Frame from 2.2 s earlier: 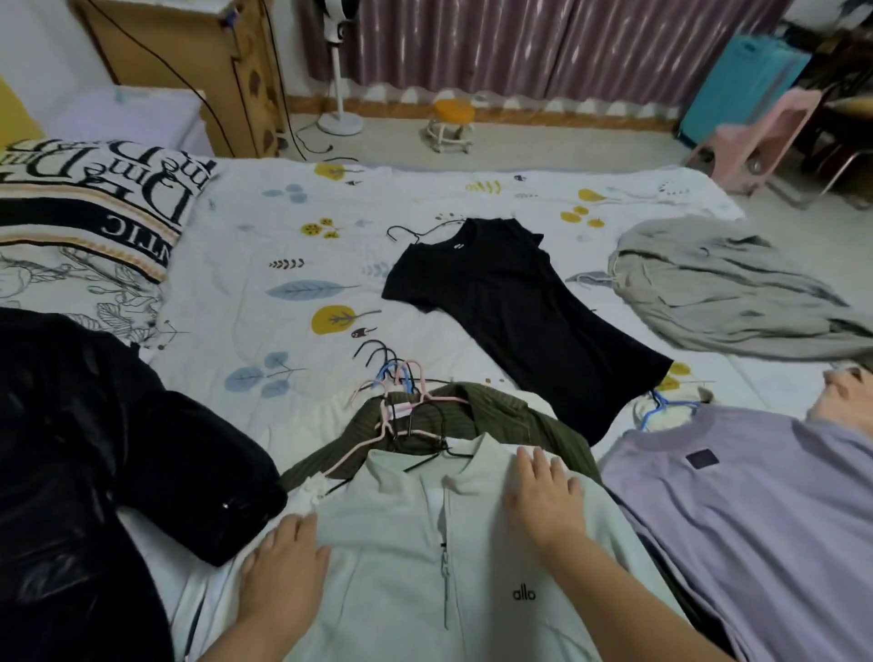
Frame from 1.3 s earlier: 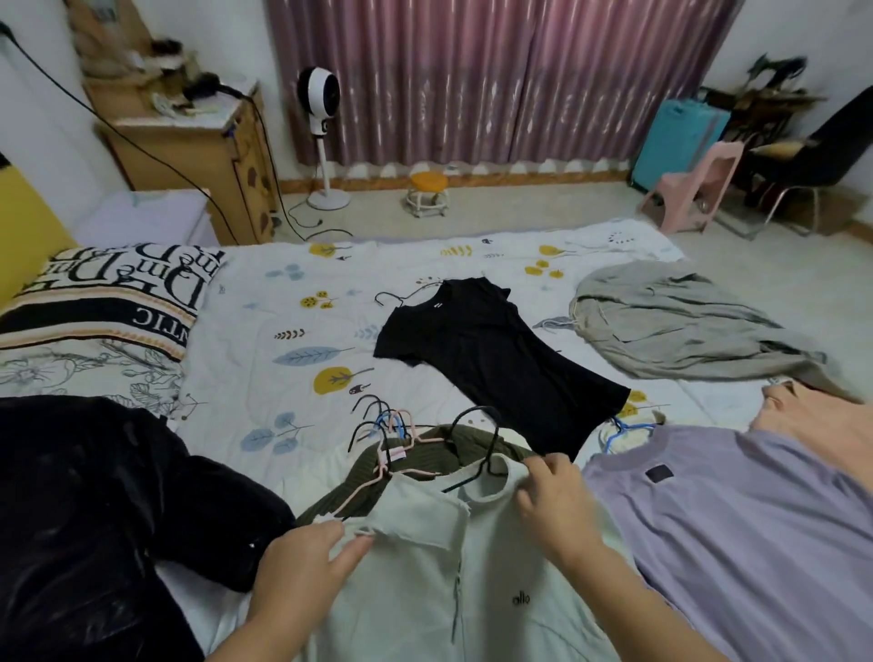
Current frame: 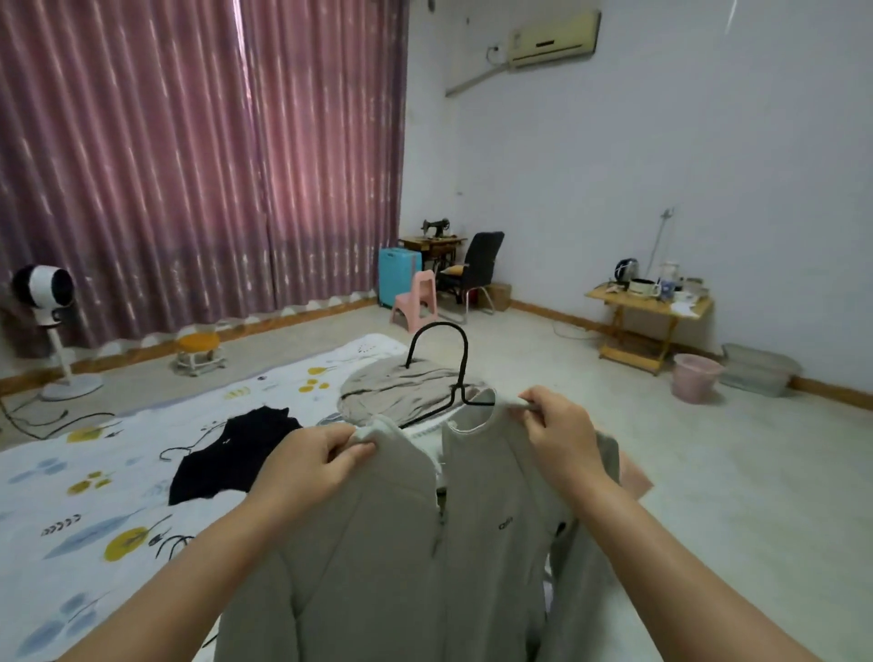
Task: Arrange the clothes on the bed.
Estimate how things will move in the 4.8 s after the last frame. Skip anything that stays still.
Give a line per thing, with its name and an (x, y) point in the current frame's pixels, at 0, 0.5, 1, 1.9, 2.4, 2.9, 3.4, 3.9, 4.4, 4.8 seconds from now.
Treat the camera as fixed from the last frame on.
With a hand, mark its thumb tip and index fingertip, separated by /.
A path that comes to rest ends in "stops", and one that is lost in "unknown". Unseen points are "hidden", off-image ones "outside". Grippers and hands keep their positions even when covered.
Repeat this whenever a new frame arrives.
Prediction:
mint green half-zip top on black hanger: (436, 546) (660, 493) (695, 416) (688, 349) (584, 342) (516, 376) (504, 430) (514, 424) stops
left hand: (378, 436)/(347, 470) (602, 401)/(576, 423) (643, 377)/(624, 386) (669, 335)/(648, 353) (558, 339)/(554, 345) (490, 376)/(484, 388) (464, 429)/(454, 424) (491, 415)/(487, 422) (504, 373)/(497, 379) (510, 364)/(500, 370)
right hand: (523, 410)/(513, 411) (714, 375)/(699, 376) (742, 348)/(740, 364) (685, 305)/(679, 317) (578, 320)/(578, 328) (525, 383)/(520, 379) (518, 440)/(514, 435) (514, 409)/(512, 414) (517, 366)/(513, 370) (517, 359)/(505, 361)

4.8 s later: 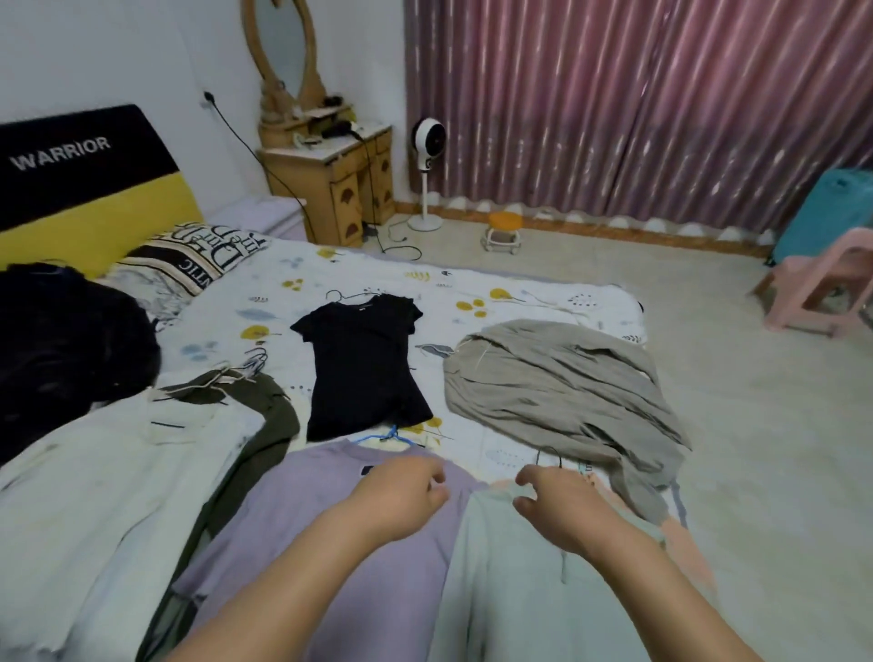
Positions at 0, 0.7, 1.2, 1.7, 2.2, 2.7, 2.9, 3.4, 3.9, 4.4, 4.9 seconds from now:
cream collared knit top on black hanger: (102, 512) (102, 512) (102, 512) (102, 512) (102, 512) (102, 512) (153, 440) (95, 408) outside outside outside
left hand: (447, 477)/(446, 469) outside outside (28, 418)/(44, 416) (86, 402)/(99, 395) (130, 404)/(143, 390) (142, 401)/(149, 389) (97, 377)/(81, 377) outside outside outside
right hand: (514, 487)/(513, 466) (69, 538)/(107, 500) (35, 477)/(72, 455) (141, 399)/(162, 389) (172, 402)/(197, 387) (218, 408)/(233, 401) (220, 413)/(235, 411) (170, 380)/(168, 387) (79, 328)/(99, 326) outside outside

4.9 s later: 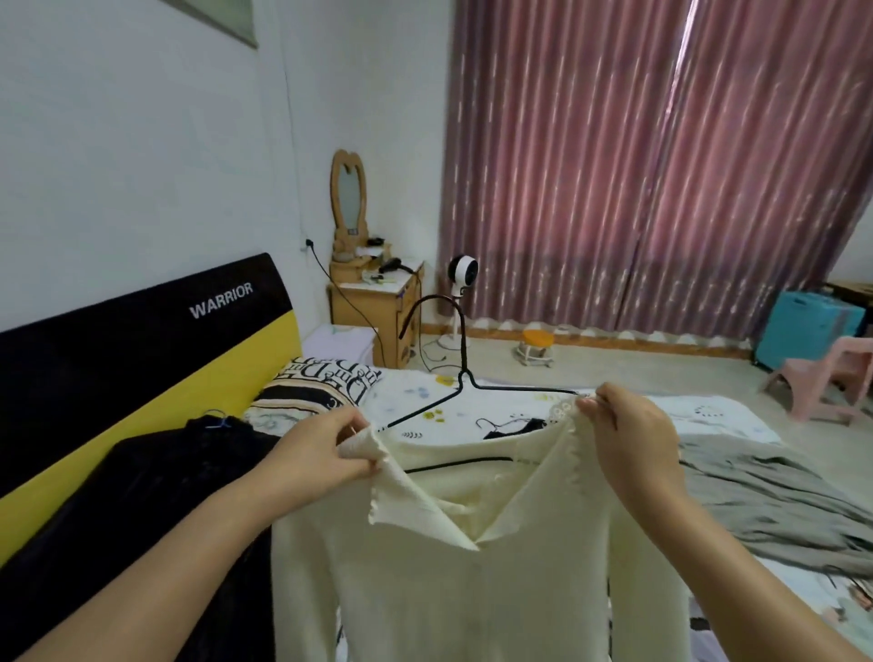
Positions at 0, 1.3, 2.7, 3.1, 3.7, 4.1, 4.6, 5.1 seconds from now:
cream collared knit top on black hanger: (477, 573) (432, 399) (397, 440) (392, 467) (387, 455) stops
white cartoon T-shirt on pink hanger: (566, 582) (566, 582) (566, 582) (566, 582) (566, 582) (566, 582) (474, 647) (463, 595)
left hand: (383, 461)/(373, 444) (404, 337)/(389, 347) (350, 387)/(344, 399) (327, 426)/(320, 423) (403, 484)/(406, 488) (425, 541)/(428, 538) (399, 602)/(411, 578) (422, 519)/(427, 525)
right hand: (583, 399)/(601, 422) (389, 445)/(412, 437) (414, 516)/(431, 510) (396, 486)/(404, 491) (406, 539)/(419, 515) (449, 582)/(460, 556) (508, 559)/(509, 554) (517, 531)/(518, 538)

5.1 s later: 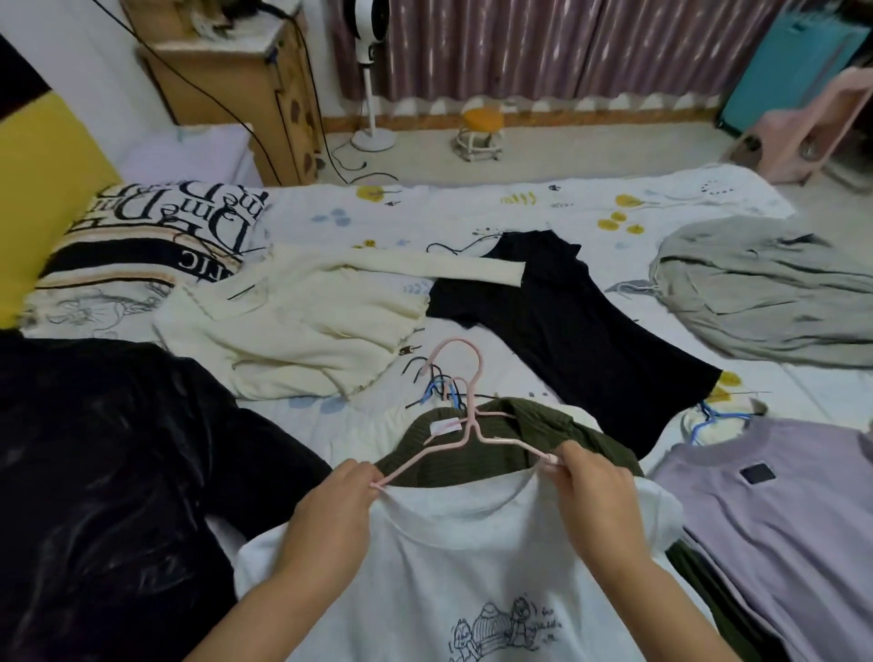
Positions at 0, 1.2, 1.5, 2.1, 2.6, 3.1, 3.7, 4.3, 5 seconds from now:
white cartoon T-shirt on pink hanger: (471, 594) hidden hidden hidden hidden outside outside (744, 527) (764, 541)

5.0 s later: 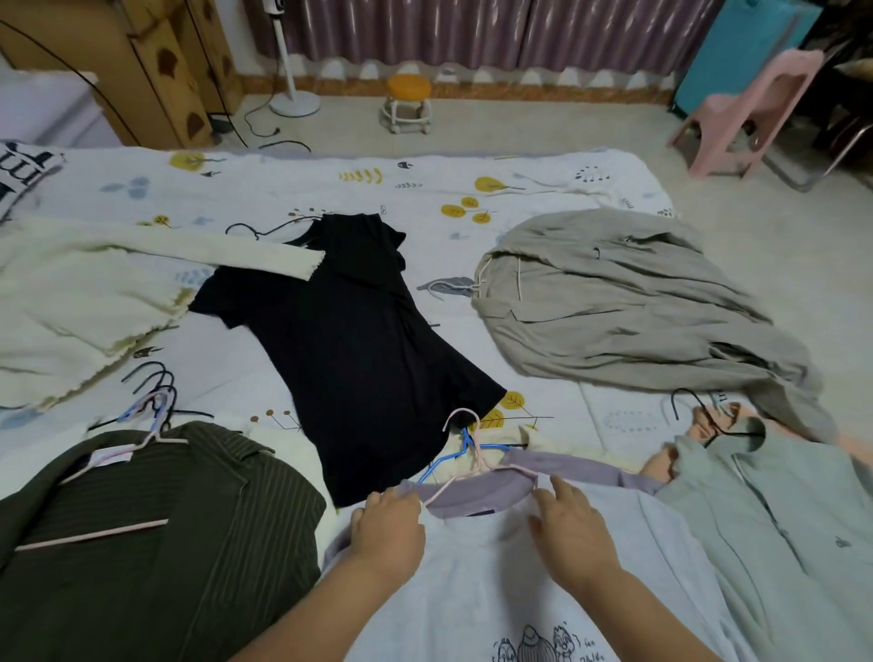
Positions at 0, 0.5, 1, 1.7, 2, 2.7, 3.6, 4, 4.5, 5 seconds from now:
white cartoon T-shirt on pink hanger: (505, 594) (515, 571) stops
dark green striped shirt on pink hanger: (150, 560) (150, 560) (150, 560) (150, 560) (150, 560) (185, 578) (60, 575) outside hidden hidden
left hand: (412, 510)/(416, 492) (410, 636)/(407, 593) outside outside outside (45, 498)/(44, 484) outside unknown
right hand: (529, 506)/(532, 479) (536, 629)/(541, 589) outside (93, 642)/(109, 634) (147, 542)/(180, 480) (184, 473)/(210, 457) outside unknown

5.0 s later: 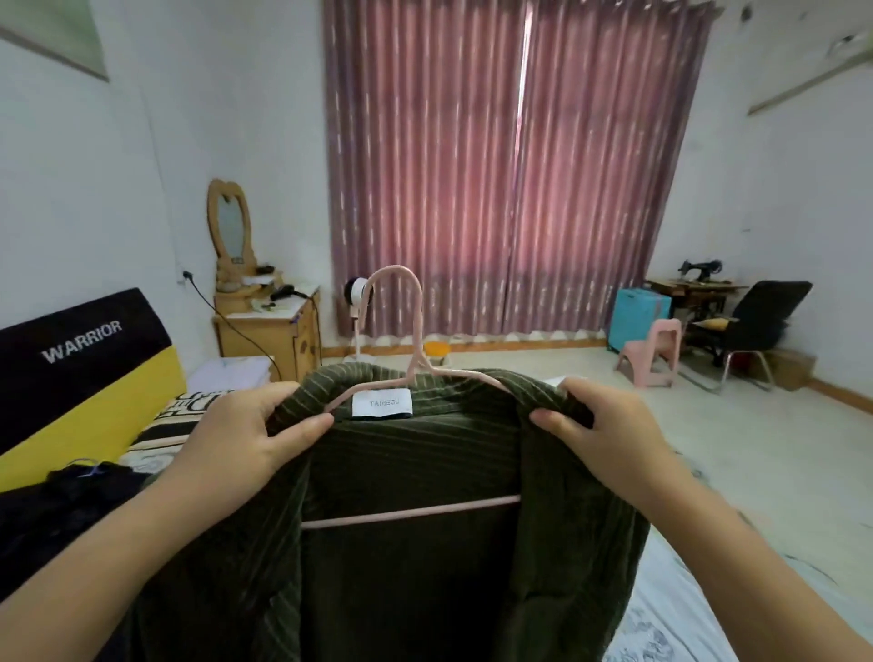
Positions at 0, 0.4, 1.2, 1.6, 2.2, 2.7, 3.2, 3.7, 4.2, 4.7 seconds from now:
dark green striped shirt on pink hanger: (409, 539) (411, 661) outside outside outside outside outside outside outside (862, 340)
left hand: (329, 417)/(333, 421) (370, 484)/(364, 473) outside outside outside outside outside outside outside (855, 291)/(845, 306)
right hand: (529, 414)/(545, 422) (616, 496)/(640, 528) unknown

